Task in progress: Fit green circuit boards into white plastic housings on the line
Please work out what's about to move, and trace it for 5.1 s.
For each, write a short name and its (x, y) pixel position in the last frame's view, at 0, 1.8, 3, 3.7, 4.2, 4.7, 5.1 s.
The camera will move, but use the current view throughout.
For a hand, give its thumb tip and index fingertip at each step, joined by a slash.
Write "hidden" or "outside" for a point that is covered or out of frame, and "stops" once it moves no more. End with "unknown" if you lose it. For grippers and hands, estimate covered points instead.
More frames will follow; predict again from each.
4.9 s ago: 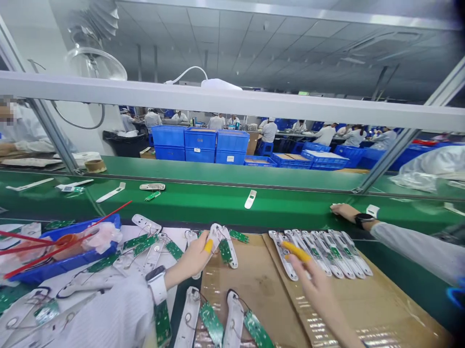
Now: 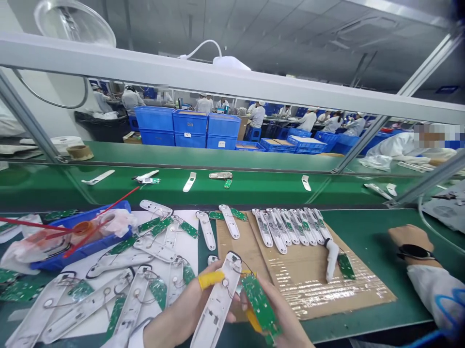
white housing with green circuit board: (219, 303) (312, 272) hidden (335, 271) stops
white housing with green circuit board: (221, 175) (221, 175) (269, 165) (263, 201) (195, 341) outside outside
right hand: (258, 273)/(238, 281) (307, 253)/(313, 258) (249, 173)/(250, 171) (246, 237)/(241, 229) outside/(242, 308) (245, 302)/(236, 324) (248, 305)/(247, 333)

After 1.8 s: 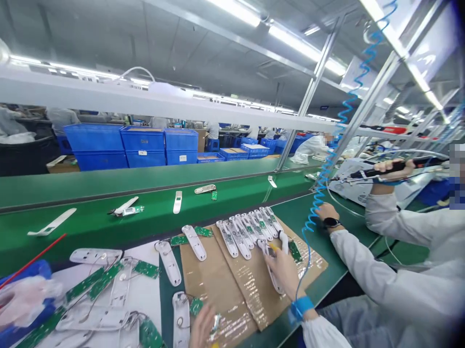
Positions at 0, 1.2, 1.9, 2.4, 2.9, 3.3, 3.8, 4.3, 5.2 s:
white housing with green circuit board: (273, 268) hidden (288, 260) stops
white housing with green circuit board: (206, 189) (224, 181) (202, 226) outside outside outside outside outside (210, 341)
right hand: (266, 251)/(270, 255) (209, 186)/(210, 183) (201, 263)/(197, 254) outside (207, 342)/outside (208, 345)/outside outside outside (218, 331)/(215, 305)

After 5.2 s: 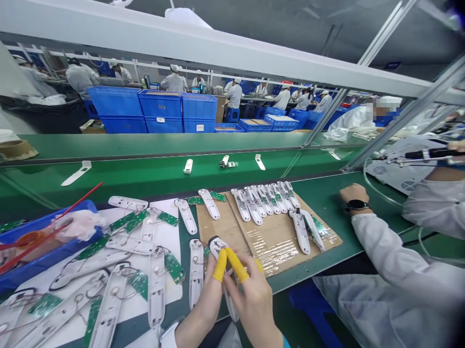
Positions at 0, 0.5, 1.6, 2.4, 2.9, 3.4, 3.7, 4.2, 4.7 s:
white housing with green circuit board: (196, 273) (196, 273) (207, 287) hidden hidden hidden (185, 280) (193, 274) (211, 265)
white housing with green circuit board: (225, 276) (280, 243) (291, 234) stops
white housing with green circuit board: (225, 161) (225, 161) (225, 161) (225, 161) (253, 149) (217, 201) (206, 232) stops
left hand: (220, 253)/(229, 249) (279, 309)/(276, 271) (212, 250)/(218, 259) unknown
right hand: (229, 271)/(228, 253) (274, 232)/(279, 242) (228, 264)/(221, 261) (243, 175)/(245, 174) (246, 152)/(247, 151) (225, 186)/(222, 188) (213, 227)/(210, 227) (197, 263)/(205, 245) (215, 262)/(215, 240)

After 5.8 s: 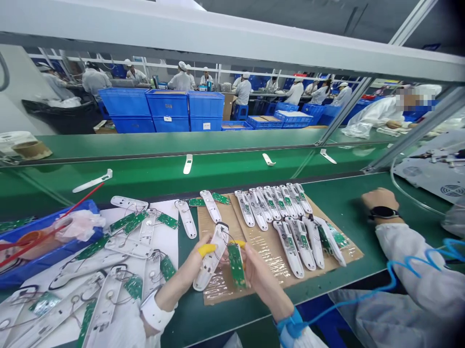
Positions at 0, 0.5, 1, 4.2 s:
white housing with green circuit board: (211, 256) (222, 265) (245, 266) hidden
left hand: (220, 242)/(223, 242) (233, 252)/(229, 247) unknown
right hand: (243, 242)/(230, 246) (228, 267)/(235, 251) (245, 258)/(246, 256) unknown

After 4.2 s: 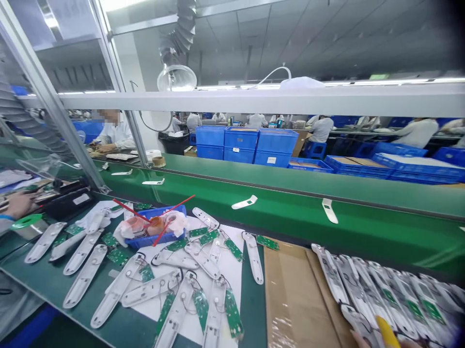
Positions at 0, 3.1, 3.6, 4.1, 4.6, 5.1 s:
white housing with green circuit board: (177, 309) hidden hidden hidden (186, 324) (186, 324)
pair of red brushes: (162, 233) hidden (175, 181) (187, 202) (220, 259) (218, 277)

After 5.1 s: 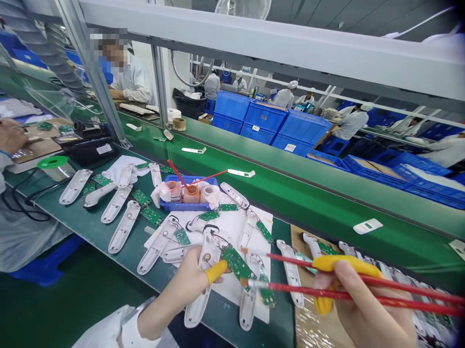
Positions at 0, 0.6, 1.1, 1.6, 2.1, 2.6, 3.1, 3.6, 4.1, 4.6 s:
white housing with green circuit board: (203, 276) (174, 274) (174, 272) (175, 270) (219, 293) (248, 297) (250, 311) (257, 316) (261, 315) (260, 317)
pair of red brushes: (352, 288) (282, 258) (228, 168) (205, 207) (210, 209) stops
left hand: (232, 265)/(223, 257) (198, 253)/(189, 246) unknown
right hand: (323, 262)/(313, 275) (262, 232)/(255, 249) (204, 174)/(206, 180) (205, 206)/(202, 198) (258, 283)/(244, 280) (256, 318)/(266, 303) (266, 319)/(264, 292) (275, 334)/(284, 303) (268, 324)/(278, 296) (270, 321)/(269, 285)

